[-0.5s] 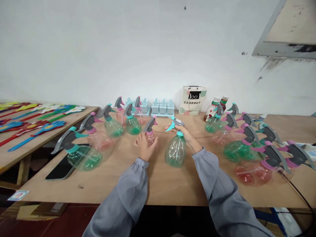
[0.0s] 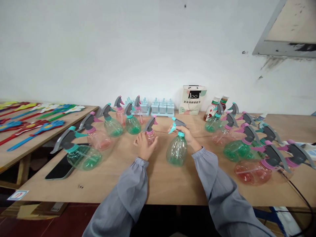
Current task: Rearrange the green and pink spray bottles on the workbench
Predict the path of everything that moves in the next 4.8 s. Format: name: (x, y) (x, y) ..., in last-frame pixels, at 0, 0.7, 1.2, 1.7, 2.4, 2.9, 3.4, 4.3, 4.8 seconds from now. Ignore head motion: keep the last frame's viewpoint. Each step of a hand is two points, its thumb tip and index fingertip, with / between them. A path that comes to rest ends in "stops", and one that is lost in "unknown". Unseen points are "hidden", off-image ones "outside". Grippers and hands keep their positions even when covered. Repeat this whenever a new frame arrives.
green spray bottle: (177, 146) (190, 132) (190, 132) (198, 118) stops
pink spray bottle: (150, 134) (150, 134) (149, 134) (150, 133) (157, 135) (181, 144) (181, 145) (180, 149) (181, 150)
green spray bottle: (132, 122) (132, 122) (132, 122) (132, 122) (132, 122) (132, 122) (138, 126) (148, 135) (149, 135)
left hand: (156, 137)/(148, 133) (156, 137)/(148, 132) (156, 137)/(148, 132) (156, 137)/(148, 132) (162, 141)/(155, 131) (160, 139)/(150, 127) unknown
right hand: (175, 126)/(173, 129) (188, 118)/(189, 123) (183, 135)/(194, 125) (189, 124)/(203, 120) (179, 133)/(194, 123) (177, 132)/(178, 123) (182, 128)/(178, 124) (181, 133)/(176, 129) (180, 133)/(174, 129)

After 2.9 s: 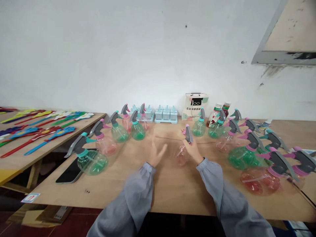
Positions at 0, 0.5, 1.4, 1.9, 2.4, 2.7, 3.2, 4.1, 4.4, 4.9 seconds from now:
pink spray bottle: (184, 150) (184, 151) (183, 155) (184, 156) (184, 154) (197, 146) (211, 139) (206, 134) stops
green spray bottle: (137, 128) (143, 133) (152, 141) (153, 141) (153, 141) (153, 141) (153, 142) (155, 142) (168, 147) (182, 155)
right hand: (180, 138)/(181, 129) (185, 134)/(181, 130) (184, 139)/(179, 136) (183, 139)/(177, 135) (182, 137)/(181, 136) (192, 130)/(196, 135) (210, 125)/(211, 127) (200, 130)/(221, 123) (170, 150)/(180, 135) (179, 146)/(181, 135)

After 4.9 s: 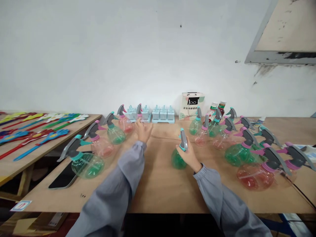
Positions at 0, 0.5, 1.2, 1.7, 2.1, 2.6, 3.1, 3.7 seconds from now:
green spray bottle: (180, 154) (180, 157) (185, 161) (185, 160) (184, 160) (184, 162) (184, 160) (214, 149)
pink spray bottle: (140, 117) (143, 121) (159, 149) (157, 150) stops
left hand: (152, 126)/(143, 119) (148, 122)/(143, 119) (165, 154)/(159, 147) stops
right hand: (177, 145)/(179, 135) (182, 139)/(181, 135) (188, 142)/(184, 139) unknown

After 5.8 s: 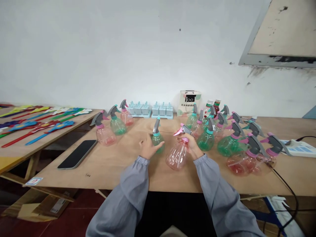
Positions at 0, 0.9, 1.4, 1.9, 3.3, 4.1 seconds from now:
pink spray bottle: (178, 152) (175, 154) (176, 155) (185, 155) (218, 153) (218, 153)
green spray bottle: (157, 139) (156, 139) (157, 139) (157, 139) (164, 143) hidden
left hand: (162, 142)/(154, 137) (162, 143)/(153, 135) (162, 143)/(153, 135) (161, 143)/(153, 135) (165, 147)/(160, 139) (117, 132)/(96, 130)
right hand: (181, 136)/(179, 135) (180, 137)/(178, 136) (181, 138)/(178, 137) (186, 137)/(184, 137) (168, 142)/(172, 130) unknown

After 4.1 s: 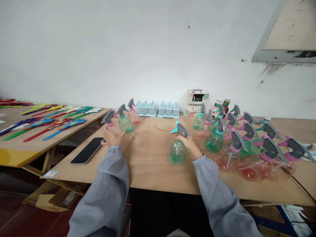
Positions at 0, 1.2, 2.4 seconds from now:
green spray bottle: hidden (175, 154) (184, 140)
pink spray bottle: (113, 130) (155, 137) (155, 137)
left hand: (124, 130)/(105, 127) (160, 145)/(151, 133) (160, 144)/(151, 133)

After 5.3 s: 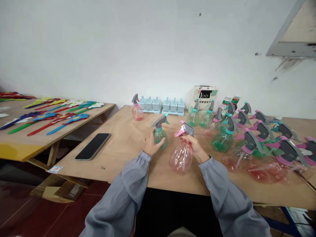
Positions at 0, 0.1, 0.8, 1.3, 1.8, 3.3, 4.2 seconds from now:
pink spray bottle: hidden (181, 152) (179, 151) (178, 151) (185, 144) (198, 126) (198, 126)
green spray bottle: (159, 134) (161, 135) (161, 136) (161, 136) (161, 135) (172, 147) (182, 147)
left hand: (164, 138)/(156, 129) (165, 139)/(156, 130) (165, 140)/(156, 130) (165, 140)/(157, 130) (165, 140)/(156, 130) (175, 153)/(167, 141) (145, 109)/(141, 107)

